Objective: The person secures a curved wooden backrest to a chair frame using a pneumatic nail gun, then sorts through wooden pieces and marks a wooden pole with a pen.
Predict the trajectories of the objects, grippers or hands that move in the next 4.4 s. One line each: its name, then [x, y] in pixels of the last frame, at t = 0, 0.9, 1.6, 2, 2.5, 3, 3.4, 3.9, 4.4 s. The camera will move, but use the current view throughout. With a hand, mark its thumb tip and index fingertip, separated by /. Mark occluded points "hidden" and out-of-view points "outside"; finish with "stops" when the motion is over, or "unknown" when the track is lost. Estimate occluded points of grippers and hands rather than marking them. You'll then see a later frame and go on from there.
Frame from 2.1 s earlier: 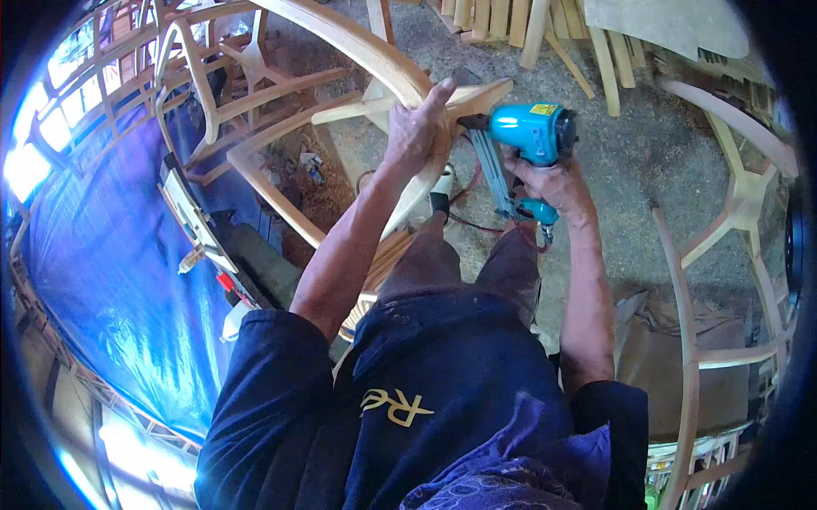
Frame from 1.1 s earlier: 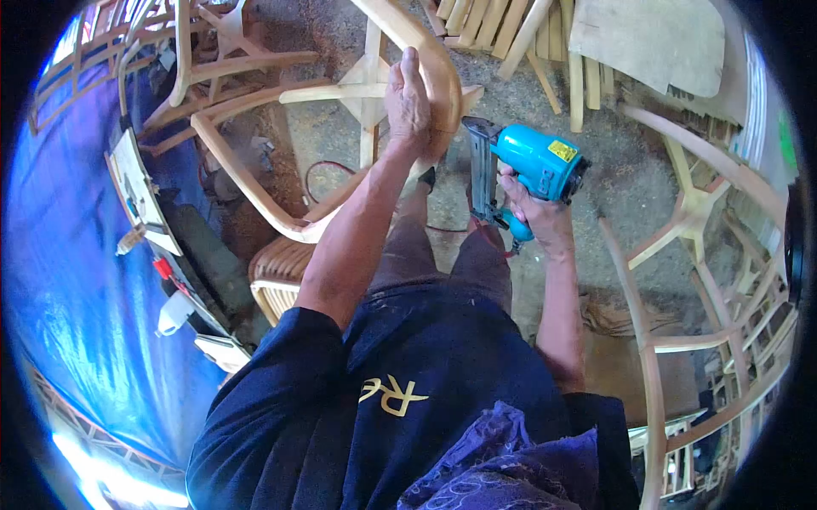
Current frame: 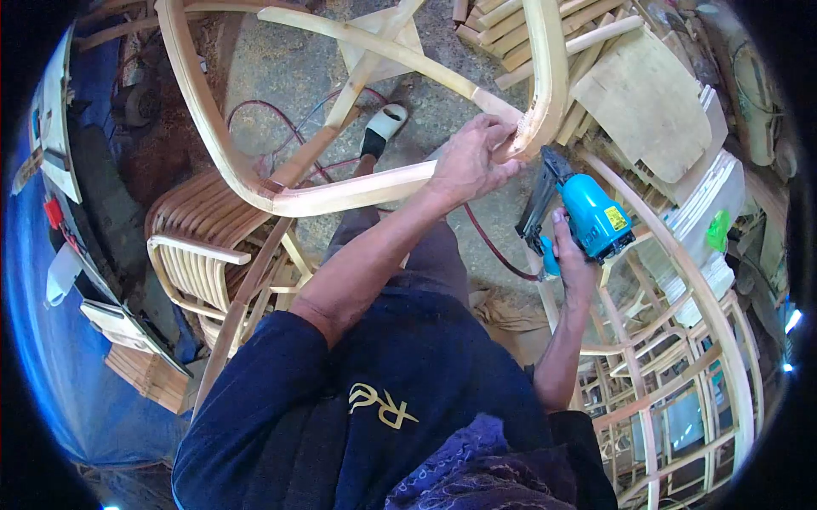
teal pneumatic nail gun: [585, 217] [567, 203] [564, 193] [566, 197] [567, 195] [564, 187] [568, 185] stops
wooden chair frame with curved backrest: [379, 61] [521, 95] [522, 95] [523, 99] [524, 102] [533, 101] stops
red air hose: [492, 249] [516, 229] [519, 192] [517, 192] [520, 190] [524, 185] [532, 184] [532, 181] [528, 178]
left hand: [520, 171]/[511, 128] [543, 156]/[523, 125] [533, 154]/[512, 134] [536, 154]/[511, 131] [534, 156]/[512, 134] [540, 133]/[518, 136] stops
right hand: [555, 216]/[559, 212] [556, 208]/[549, 203] [555, 200]/[549, 195] [555, 205]/[551, 197] [557, 204]/[551, 194] [556, 200]/[549, 190] [564, 197]/[553, 191] stops

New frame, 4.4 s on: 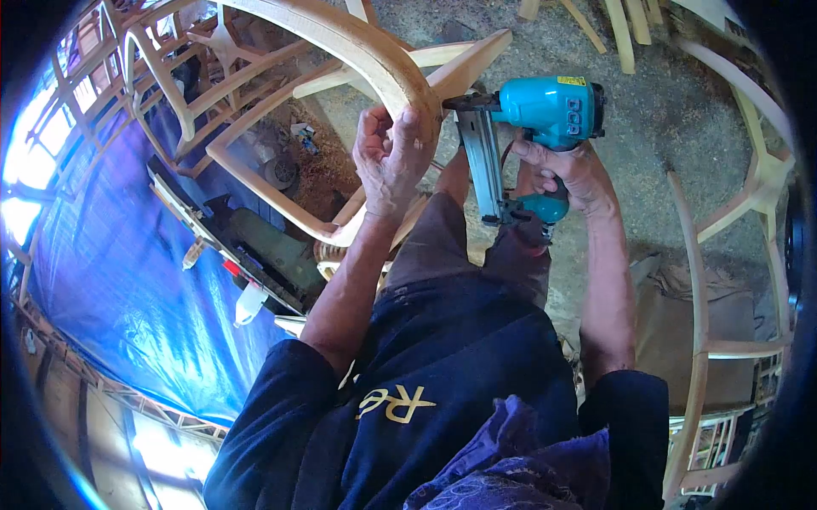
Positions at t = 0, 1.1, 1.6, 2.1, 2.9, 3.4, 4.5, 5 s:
teal pneumatic nail gun: [537, 120] [540, 134] [535, 133] [535, 135] [648, 187] [611, 229] [528, 244] [561, 267]
red air hose: [435, 164] [441, 170] [444, 168] [441, 170] [544, 236] [536, 249] [477, 216] [487, 228]
left hand: [408, 110]/[401, 108] [409, 111]/[394, 87] [409, 112]/[398, 95] [409, 111]/[404, 127] [452, 131]/[404, 113] [446, 133]/[406, 113] [419, 184]/[402, 163] [407, 188]/[400, 170]
right hand: [520, 149]/[521, 143] [520, 164]/[521, 156] [514, 160]/[516, 154] [511, 161]/[515, 157] [631, 183]/[634, 185] [592, 233]/[596, 230] [511, 253]/[520, 252] [540, 274]/[549, 278]

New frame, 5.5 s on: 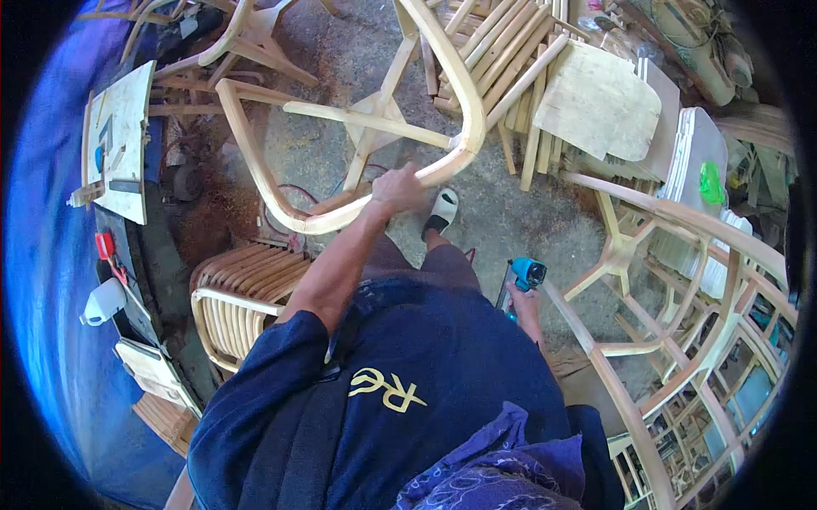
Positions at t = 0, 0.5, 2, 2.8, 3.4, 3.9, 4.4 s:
teal pneumatic nail gun: [523, 275] [534, 272] [447, 264] [426, 226] [328, 309] [313, 331] [333, 348]
wooden chair frame with curved backrest: [374, 122] [372, 124] [362, 127] [362, 127] [359, 120] [369, 126] [369, 161]
red air hose: [470, 254] [269, 228] [208, 223] [348, 278] [293, 256] [294, 286] [303, 305]
left hand: [423, 201]/[413, 173] [409, 204]/[397, 183] [253, 237]/[236, 225] [225, 222]/[207, 200] [237, 172]/[257, 143] [261, 178]/[293, 162] [291, 249]/[321, 229]
right hand: [509, 283]/[510, 295] [520, 279]/[523, 289] [430, 270]/[440, 275] [405, 233]/[415, 230] [309, 297]/[322, 305] [300, 320]/[307, 325] [322, 337]/[327, 341]

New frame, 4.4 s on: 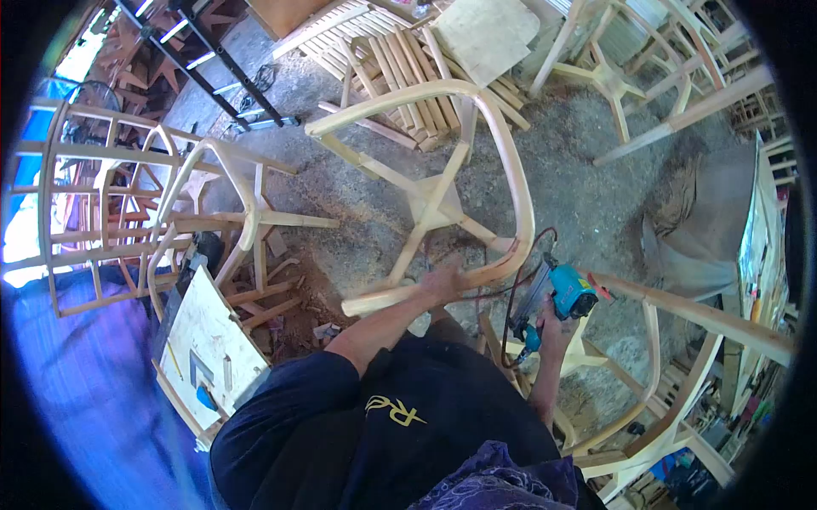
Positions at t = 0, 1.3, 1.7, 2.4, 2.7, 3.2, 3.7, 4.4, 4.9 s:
teal pneumatic nail gun: [564, 293] [480, 342] [509, 320] [516, 299] [510, 295] [557, 278] [598, 265] [582, 288] [526, 343]
wooden chair frame with curved backrest: [434, 201] [432, 209] [432, 209] [436, 208] [437, 203] [456, 196] [491, 194] [497, 200] [490, 195]
red air hose: [511, 296] [413, 267] [443, 271] [452, 277] [447, 264] [467, 261] [511, 257] [531, 263] [504, 270]
left hand: [454, 293]/[459, 254] [333, 272]/[331, 246] [350, 293]/[344, 266] [369, 152]/[363, 116] [378, 130]/[372, 99] [397, 114]/[390, 85] [423, 126]/[407, 99] [446, 130]/[430, 105] [424, 143]/[415, 116]
right hand: [549, 296]/[555, 298] [456, 348]/[461, 351] [489, 326]/[493, 335] [504, 287]/[506, 283] [496, 281]/[499, 279] [543, 263]/[547, 262] [580, 254]/[586, 254] [579, 279]/[577, 279] [533, 338]/[524, 340]

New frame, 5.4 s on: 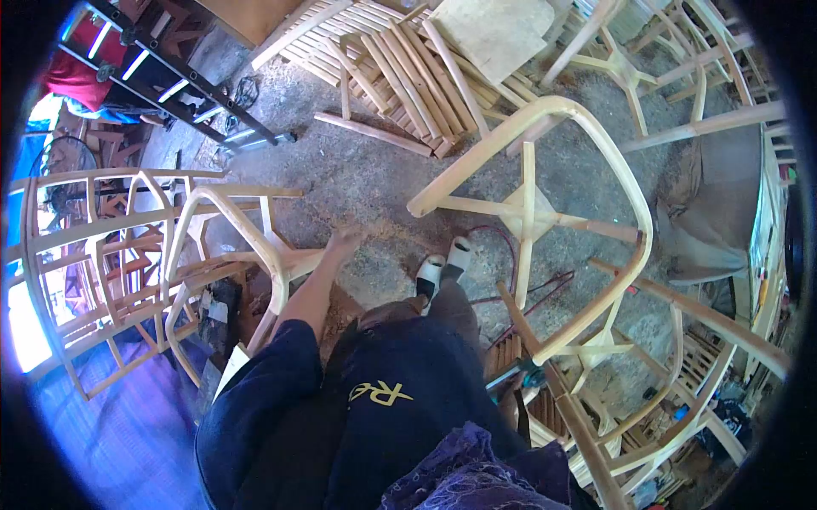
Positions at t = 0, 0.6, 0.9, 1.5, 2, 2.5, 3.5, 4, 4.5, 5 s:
teal pneumatic nail gun: [526, 372] [503, 322] [522, 253] [528, 204] stops
red air hose: [546, 291] [544, 276] [558, 260] [483, 291] [486, 280] [482, 295] stops
left hand: [364, 239]/[359, 231] [342, 245]/[338, 246] [328, 258]/[322, 257] [327, 295]/[326, 294] [334, 280]/[330, 277] [327, 270]/[327, 254] [289, 175]/[291, 175] [330, 76]/[332, 79] outside unknown
right hand: [524, 371]/[514, 375] [497, 324]/[498, 325] [511, 261]/[515, 256] [513, 204]/[534, 203] [521, 201]/[527, 201] [475, 268]/[473, 271] [477, 169]/[499, 179] [470, 151]/[492, 172] [621, 79]/[620, 81] unknown

